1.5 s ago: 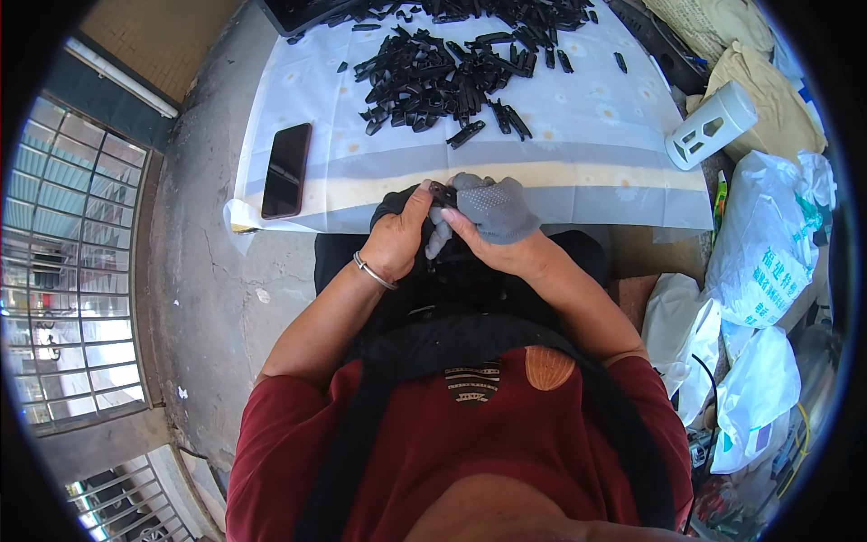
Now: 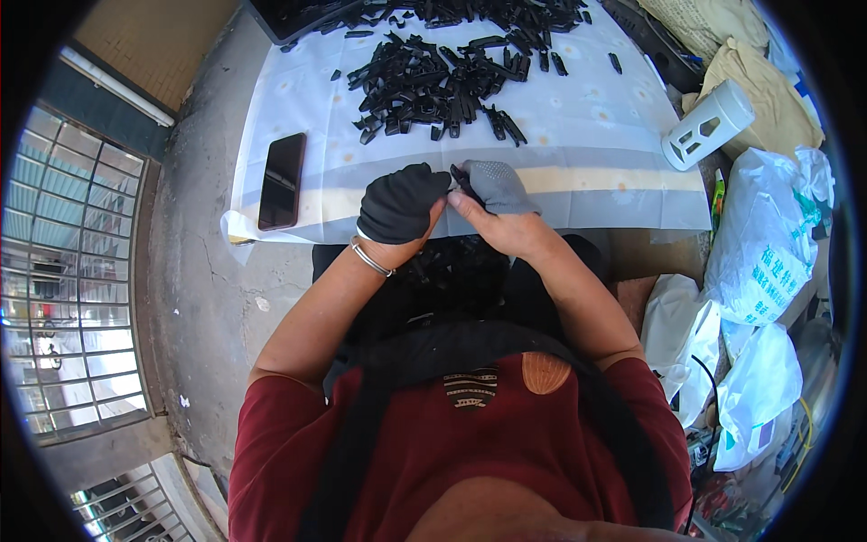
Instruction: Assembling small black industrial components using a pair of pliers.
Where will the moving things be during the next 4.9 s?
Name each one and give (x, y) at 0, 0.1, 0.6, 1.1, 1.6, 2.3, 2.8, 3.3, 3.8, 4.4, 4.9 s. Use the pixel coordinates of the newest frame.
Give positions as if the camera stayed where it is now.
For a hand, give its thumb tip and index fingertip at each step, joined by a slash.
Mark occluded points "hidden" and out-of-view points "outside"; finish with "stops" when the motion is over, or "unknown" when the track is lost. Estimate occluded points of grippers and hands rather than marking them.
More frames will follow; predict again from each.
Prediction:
long black plastic clip piece: (462, 180) (463, 186) (451, 197) (445, 211) (445, 213) hidden hidden hidden hidden hidden hidden
long black plastic clip piece: (512, 127) (512, 127) (512, 127) (512, 127) (512, 127) (509, 131) (508, 145) (462, 208) (440, 207) (441, 220) hidden
left hand: (440, 195)/(440, 177) (448, 202)/(446, 182) (420, 181)/(435, 201) (436, 197)/(435, 208) (429, 193)/(417, 209) (429, 140)/(419, 131) (433, 156)/(432, 146) (441, 214)/(436, 201) (405, 188)/(429, 196) (432, 201)/(429, 219) (395, 129)/(395, 116)
right hand: (458, 192)/(462, 170) (452, 199)/(459, 189) (467, 215)/(470, 197) (449, 227)/(449, 215) (504, 166)/(517, 159) (512, 138)/(521, 123) (530, 155)/(533, 149) (457, 221)/(451, 196) (445, 227)/(451, 209) (446, 237)/(445, 224) (493, 135)/(484, 122)

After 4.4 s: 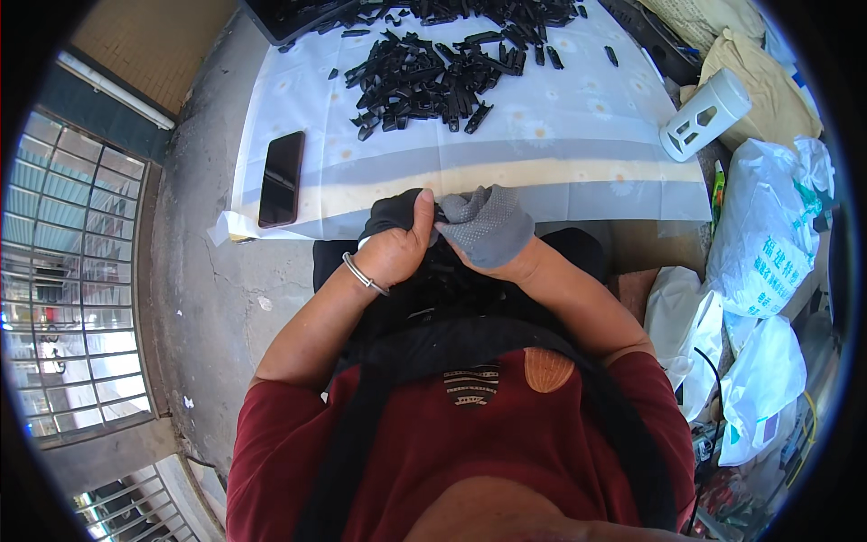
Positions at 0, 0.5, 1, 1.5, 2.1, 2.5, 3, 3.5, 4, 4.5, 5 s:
long black plastic clip piece: (477, 118) (468, 123) (453, 143) (429, 212) (436, 206) hidden hidden hidden hidden hidden hidden
long black plastic clip piece: hidden hidden hidden hidden hidden hidden hidden (510, 147) (446, 200) (438, 210) (439, 214)
small black plastic cap: hidden hidden (400, 156) (399, 158) (399, 158) (399, 158) (408, 171) (417, 184) hidden hidden hidden
left hand: (430, 194)/(428, 212) (394, 125)/(393, 112) (389, 151)/(380, 140) (422, 200)/(434, 198) (415, 181)/(423, 213) (428, 210)/(421, 225) (408, 170)/(402, 159) (413, 183)/(414, 186) (424, 200)/(422, 177) (416, 197)/(423, 214) (430, 197)/(430, 211)
right hand: (444, 229)/(443, 217) (491, 129)/(482, 116) (471, 163)/(466, 147) (442, 224)/(444, 200) (452, 221)/(460, 203) (440, 236)/(436, 207) (479, 125)/(471, 113) (513, 154)/(520, 141) (453, 219)/(441, 191) (435, 227)/(443, 202) (441, 229)/(439, 208)

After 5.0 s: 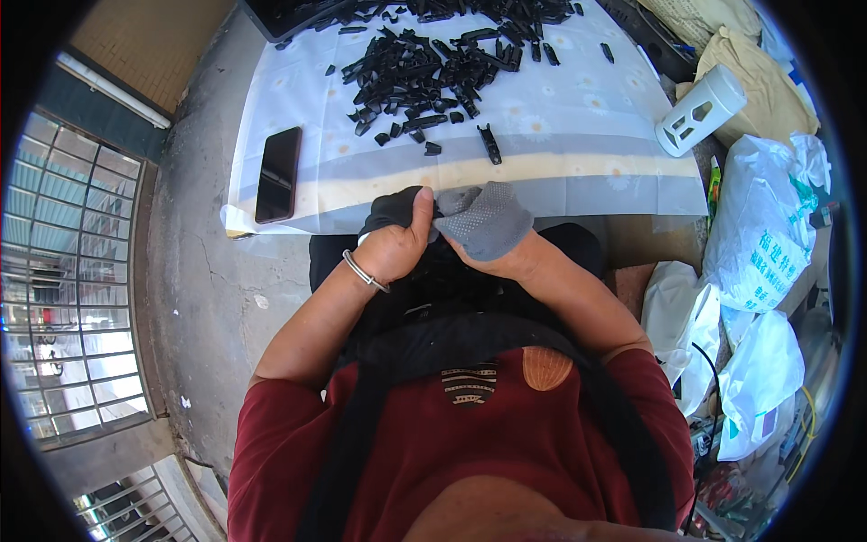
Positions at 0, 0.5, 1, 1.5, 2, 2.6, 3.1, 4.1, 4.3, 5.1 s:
long black plastic clip piece: (489, 144) (489, 129) (443, 183) (456, 200) (439, 202) (428, 202) hidden hidden hidden hidden
long black plastic clip piece: hidden hidden hidden hidden hidden hidden hidden (488, 145) (479, 153) (437, 190)
left hand: (428, 192)/(429, 206) (425, 145)/(424, 139) (435, 171)/(442, 176) (439, 195)/(445, 216) (419, 182)/(426, 201) (410, 185)/(413, 205) (417, 172)/(398, 164) (422, 150)/(427, 135) (422, 148)/(414, 136) (419, 180)/(445, 197)
right hand: (439, 224)/(437, 204) (499, 150)/(485, 137) (449, 201)/(448, 175) (451, 209)/(453, 189) (457, 220)/(455, 205) (452, 229)/(441, 208) (455, 151)/(450, 137) (477, 144)/(478, 123) (503, 167)/(507, 153) (437, 209)/(445, 192)

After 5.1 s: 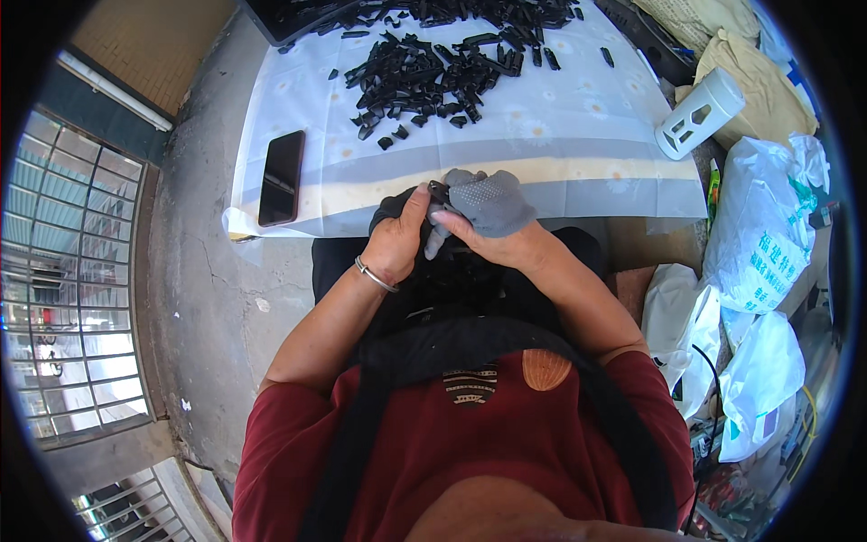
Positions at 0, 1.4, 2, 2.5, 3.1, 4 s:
long black plastic clip piece: (440, 194) (422, 219) hidden hidden hidden hidden
long black plastic clip piece: hidden hidden hidden hidden (490, 81) (443, 207)
bunch of black plastic clip pieces: (474, 75) (474, 75) (474, 75) (467, 72) (484, 111) (484, 111)
small black plastic cap: (385, 142) (385, 142) (391, 147) (393, 157) (410, 175) hidden
left hand: (423, 184)/(448, 201) (414, 188)/(400, 201) (388, 149)/(384, 134) (390, 158)/(383, 145) (403, 177)/(399, 178) (407, 184)/(427, 209)
right hand: (440, 213)/(448, 196) (466, 196)/(464, 177) (495, 151)/(486, 138) (464, 61)/(472, 52) (491, 93)/(489, 72) (463, 226)/(469, 207)

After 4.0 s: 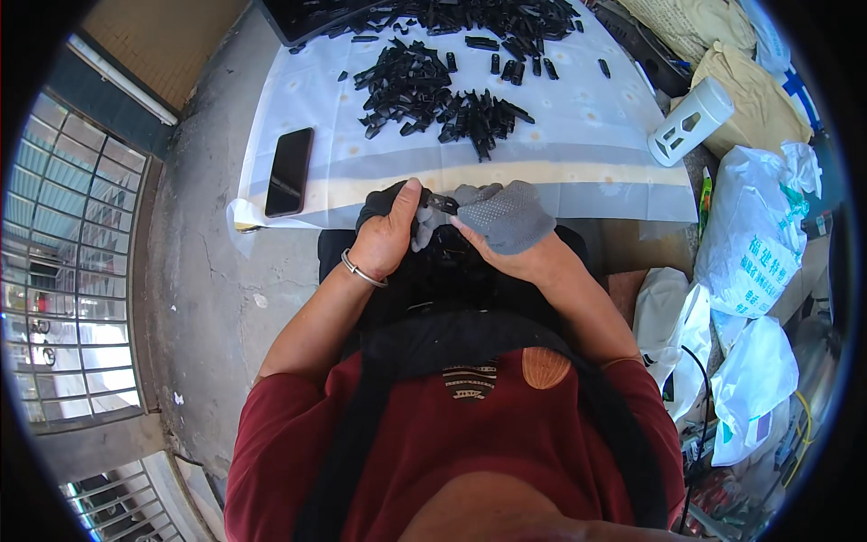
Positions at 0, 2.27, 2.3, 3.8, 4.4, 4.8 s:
left hand: (410, 180)/(428, 205) (440, 205)/(437, 195) (438, 204)/(435, 196) (414, 142)/(410, 132) (434, 217)/(443, 205) (414, 185)/(435, 199)
right hand: (461, 221)/(468, 204) (457, 206)/(460, 188) (457, 205)/(460, 188) (474, 162)/(471, 150) (443, 223)/(439, 193) (442, 209)/(449, 194)

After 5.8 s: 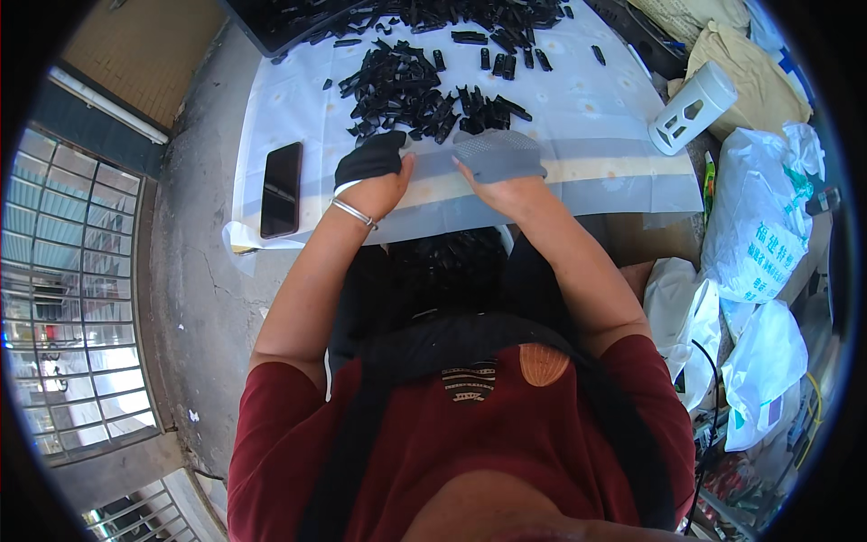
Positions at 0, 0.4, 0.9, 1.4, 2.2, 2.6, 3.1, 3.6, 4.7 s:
long black plastic clip piece: hidden hidden (454, 196) (443, 212) (447, 207) (443, 218) hidden hidden hidden
long black plastic clip piece: hidden hidden hidden hidden hidden hidden hidden (444, 169) (437, 212)
left hand: (412, 154)/(397, 145) (417, 145)/(413, 127) (420, 205)/(405, 190) (437, 211)/(433, 203) (415, 182)/(426, 226) (434, 201)/(432, 218) (428, 133)/(428, 121) (431, 182)/(416, 167) (427, 197)/(426, 214)
right hand: (458, 158)/(465, 151) (469, 177)/(462, 161) (459, 199)/(461, 182) (445, 227)/(449, 208) (463, 225)/(462, 204) (447, 232)/(442, 215) (458, 125)/(454, 121) (460, 186)/(457, 168) (439, 226)/(437, 207)

